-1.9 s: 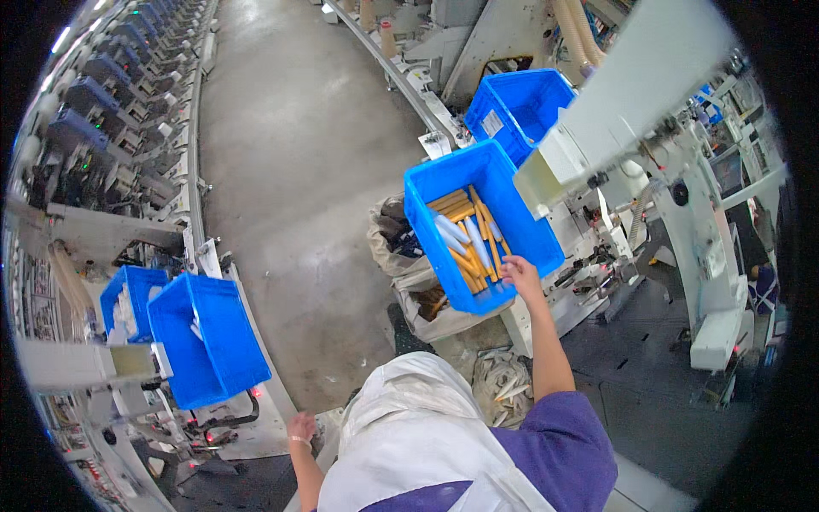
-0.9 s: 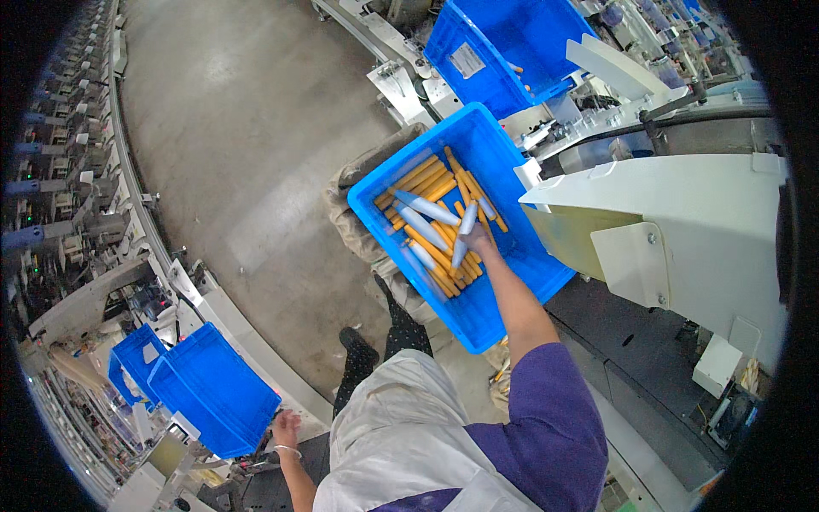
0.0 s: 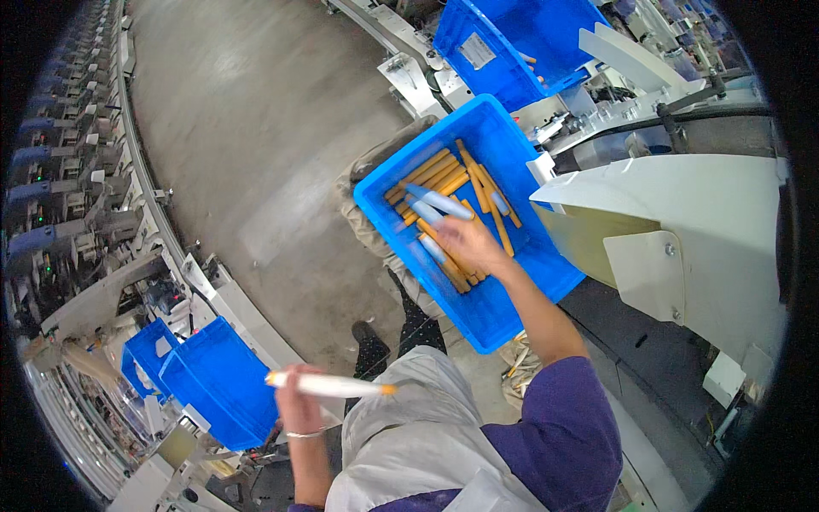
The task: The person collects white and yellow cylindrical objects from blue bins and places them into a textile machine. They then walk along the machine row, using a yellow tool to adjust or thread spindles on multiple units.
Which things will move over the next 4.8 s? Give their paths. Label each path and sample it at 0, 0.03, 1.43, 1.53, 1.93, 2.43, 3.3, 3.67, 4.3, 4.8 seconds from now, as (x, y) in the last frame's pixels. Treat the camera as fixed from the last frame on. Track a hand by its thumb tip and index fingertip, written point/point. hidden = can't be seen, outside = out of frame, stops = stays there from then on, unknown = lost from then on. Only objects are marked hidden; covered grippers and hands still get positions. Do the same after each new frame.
white yarn bobbin with yellow tips: (330, 385) (315, 389) (342, 426) (314, 437) (243, 426) (205, 448) (253, 465) (242, 450) (223, 439) (215, 436)
white yarn bobbin with yellow tips: (430, 216) (433, 218) (375, 364) (354, 374) (279, 372) (233, 392) (294, 406) (274, 389) (248, 378) (235, 376)
white yarn bobbin with yellow tips: (442, 202) (442, 202) (410, 341) (406, 328) (226, 381) (177, 411) (245, 425) (218, 409) (190, 400) (180, 401)
left hand: (293, 371)/(300, 369) (277, 381)/(281, 378) (371, 425)/(371, 413) (294, 409)/(306, 388) (187, 402)/(199, 378) (158, 444)/(154, 414) (202, 448)/(210, 424) (186, 436)/(188, 412) (165, 437)/(162, 406) (159, 436)/(155, 407)
right hand: (439, 239)/(434, 227) (441, 233)/(438, 221) (394, 371)/(396, 353) (379, 371)/(385, 335) (322, 427)/(327, 424) (253, 450)/(252, 433) (283, 475)/(279, 472) (380, 442)/(385, 437) (459, 384)/(452, 357) (600, 371)/(601, 369)

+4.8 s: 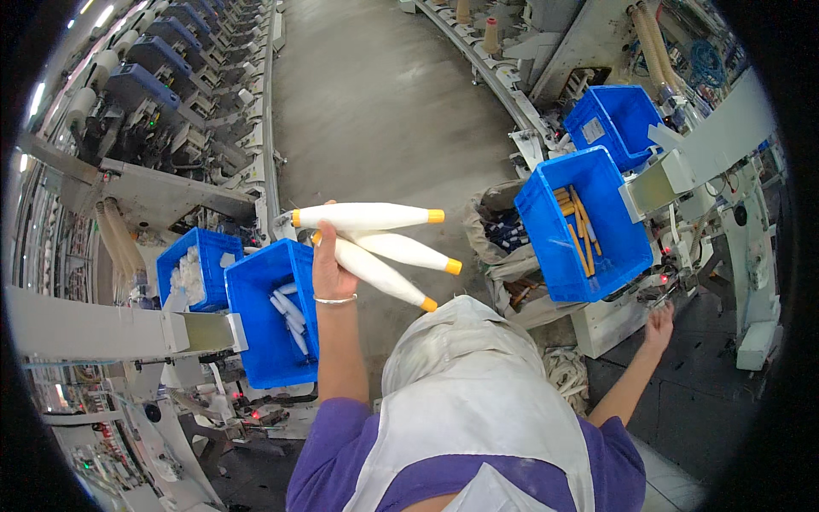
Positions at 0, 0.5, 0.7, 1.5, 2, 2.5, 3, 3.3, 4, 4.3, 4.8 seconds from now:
white yarn bobbin with yellow tips: (374, 271) (404, 263) (411, 271) (428, 241) (368, 233) (383, 228) (418, 226) (380, 237) (390, 188) (520, 260) (646, 276)
white yarn bobbin with yellow tips: (401, 250) (438, 244) (435, 249) (458, 228) (389, 210) (403, 203) (445, 206) (400, 213) (409, 202) (540, 262) (655, 272)
white yarn bobbin with yellow tips: (366, 216) (408, 208) (405, 216) (430, 186) (355, 186) (367, 178) (412, 171) (366, 187) (417, 189) (543, 239) (671, 273)
left hand: (321, 223)/(334, 202) (376, 211)/(385, 192) (362, 216)/(375, 199) (379, 173)/(398, 162) (309, 188)/(324, 175) (320, 182)/(335, 170) (361, 166)/(378, 152) (316, 191)/(332, 176) (419, 201)/(414, 179) (535, 230)/(531, 210) (633, 229)/(622, 225)
right hand: (671, 296)/(671, 293) (434, 297)/(448, 287) (474, 301)/(480, 305) (514, 302)/(508, 278) (698, 342)/(699, 331) (678, 326)/(681, 320) (520, 307)/(514, 289) (695, 336)/(694, 330) (637, 289)/(633, 286) (617, 308)/(622, 275) (664, 293)/(651, 274)

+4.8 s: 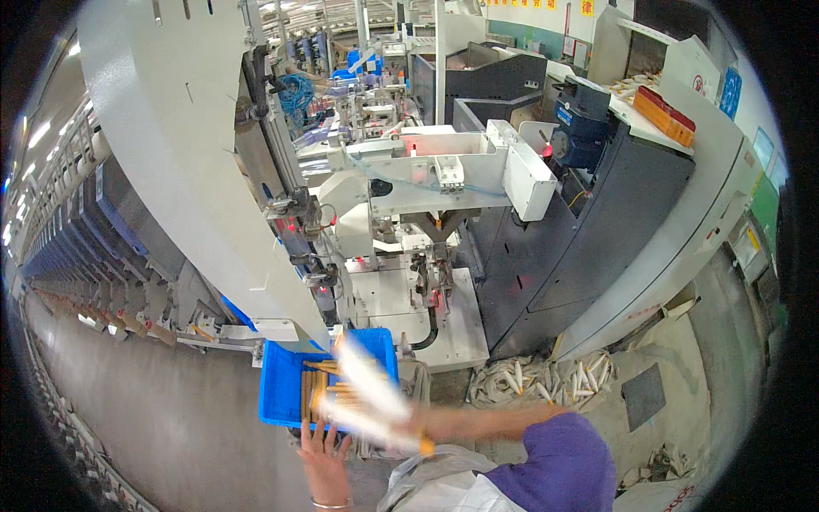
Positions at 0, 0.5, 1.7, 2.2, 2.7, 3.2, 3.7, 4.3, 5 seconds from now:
nearly empty yellow bobbin tube: hidden hidden (330, 412) outside outside stops
left hand: (297, 447)/(306, 423) (325, 467)/(308, 458) outside outside outside outside outside outside outside
right hand: (382, 413)/(367, 403) (440, 193)/(423, 186) (351, 405)/(354, 407) (380, 510)/(378, 499) outside outside outside outside outside

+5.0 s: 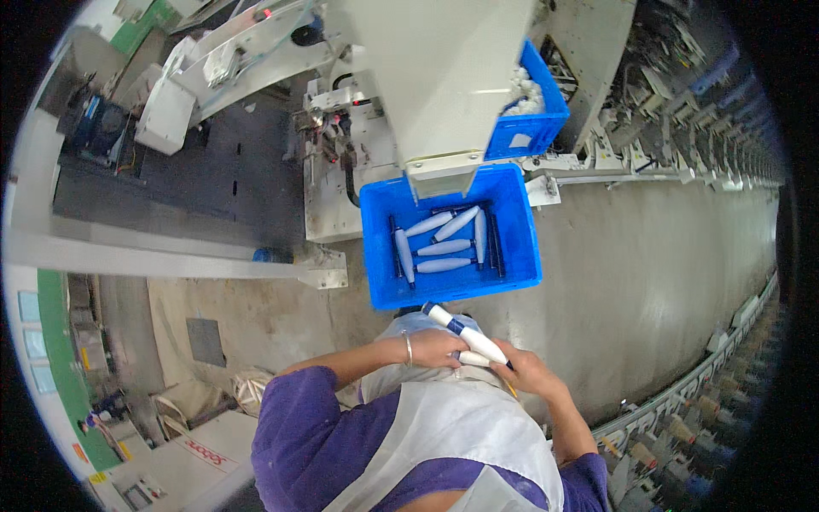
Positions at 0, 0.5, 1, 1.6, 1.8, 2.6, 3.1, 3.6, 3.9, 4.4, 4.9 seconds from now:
thin white yarn bobbin with blue tips: (471, 357) hidden hidden (426, 336) stops
thin white yarn bobbin with blue tips: (468, 337) (454, 349) (409, 342) (428, 329) stops
white yarn bobbin with blue tips: (404, 255) (404, 255) (404, 255) (394, 268) (408, 239) (414, 255) (423, 299) (406, 317) (413, 327) (391, 312) (381, 304)
white yarn bobbin with blue tips: (429, 223) (429, 223) (429, 223) (429, 223) (429, 223) (443, 251) (456, 290) (444, 305) (447, 317) (422, 295) (408, 285)
white yarn bobbin with blue tips: (480, 236) (480, 236) (480, 236) (475, 230) (472, 229) (486, 236) (449, 261) (433, 260) (439, 269) (404, 244) (385, 240)
left hand: (457, 364)/(466, 349) (407, 339)/(417, 325) (408, 326)/(415, 322) (397, 252)/(381, 236) (417, 243)/(407, 228) (442, 233)/(441, 231) (426, 237)/(435, 242) (381, 259)/(390, 233) (393, 266)/(399, 237) (340, 260)/(350, 220) (314, 254)/(327, 220)
right hand: (494, 366)/(492, 343) (493, 359)/(476, 340) (417, 360)/(412, 337) (477, 234)/(481, 234) (476, 234)/(482, 233) (478, 241)/(482, 250) (465, 278)/(461, 264) (504, 336)/(506, 324) (465, 325)/(477, 324) (506, 342)/(515, 322) (467, 335)/(470, 334)

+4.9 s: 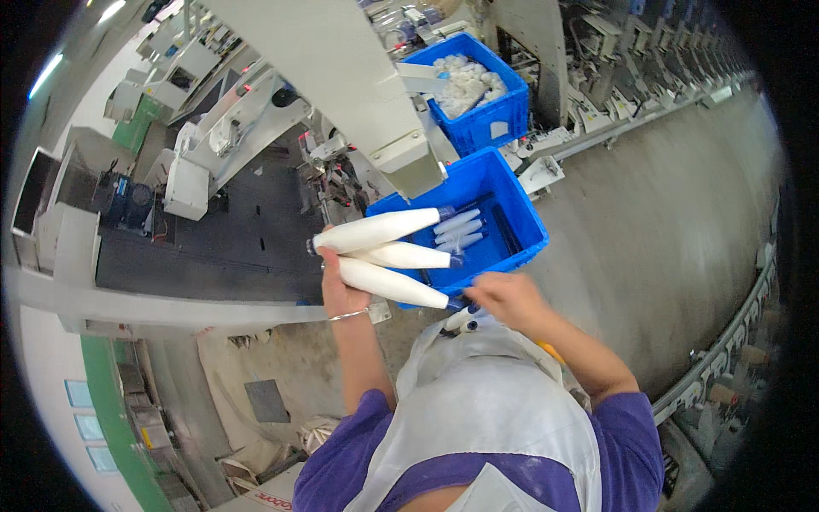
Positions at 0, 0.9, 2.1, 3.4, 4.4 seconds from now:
white yarn bobbin with blue tips: (389, 284) (283, 218) hidden hidden hidden
white yarn bobbin with blue tips: (402, 256) (295, 199) hidden hidden hidden
white yarn bobbin with blue tips: (379, 229) (283, 172) hidden hidden hidden
white yarn bobbin with blue tips: (457, 221) (457, 221) (457, 221) (494, 258) (403, 232)
white yarn bobbin with blue tips: (458, 232) (458, 232) (466, 240) (421, 251) (421, 272)
white yarn bobbin with blue tips: (459, 242) (459, 242) (475, 249) (439, 270) (393, 291)
left hand: (320, 249)/(330, 226) (259, 174)/(257, 171) (470, 246)/(470, 256) (465, 253)/(456, 243) (367, 240)/(377, 214)
right hand: (477, 297)/(482, 297) (591, 262)/(595, 251) (475, 230)/(465, 215) (509, 262)/(504, 264) (535, 288)/(527, 259)

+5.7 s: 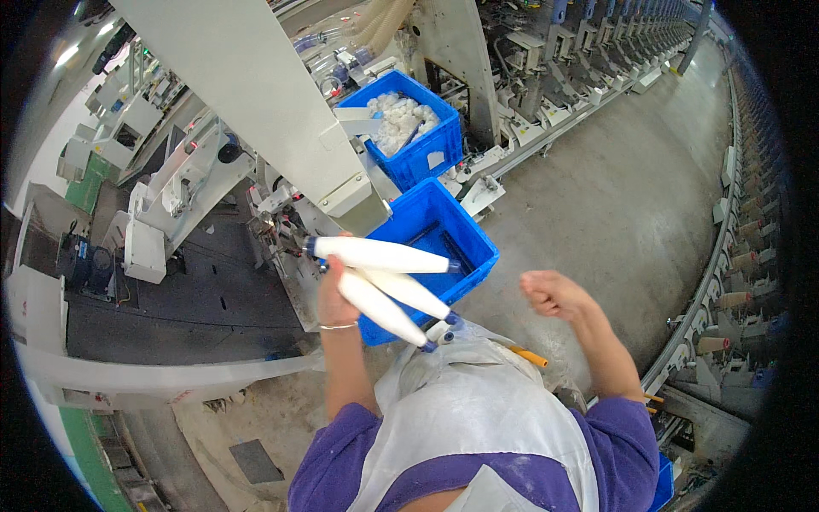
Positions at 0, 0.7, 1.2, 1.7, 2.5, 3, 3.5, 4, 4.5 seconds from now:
white yarn bobbin with blue tips: (380, 255) (424, 262) (420, 251) (405, 250) (428, 266) (428, 262) (413, 261) (378, 249) (396, 244)
white yarn bobbin with blue tips: (403, 291) (440, 301) (456, 306) (422, 287) (442, 309) (444, 303) (436, 303) (408, 283) (419, 279)
white yarn bobbin with blue tips: (377, 306) (411, 310) (425, 309) (397, 303) (413, 319) (417, 314) (409, 316) (386, 306) (404, 305)
left hand: (335, 259)/(355, 235) (387, 257)/(401, 232) (401, 249)/(412, 234) (359, 242)/(375, 225) (388, 256)/(405, 236) (407, 259)/(414, 239) (371, 260)/(385, 236) (341, 261)/(349, 236) (362, 249)/(364, 227)
right hand: (524, 275)/(530, 291) (482, 277)/(473, 266) (441, 275)/(442, 231) (559, 259)/(553, 271) (484, 276)/(468, 293) (479, 281)/(480, 274) (496, 292)/(494, 292) (651, 270)/(652, 266) (445, 298)/(446, 293)

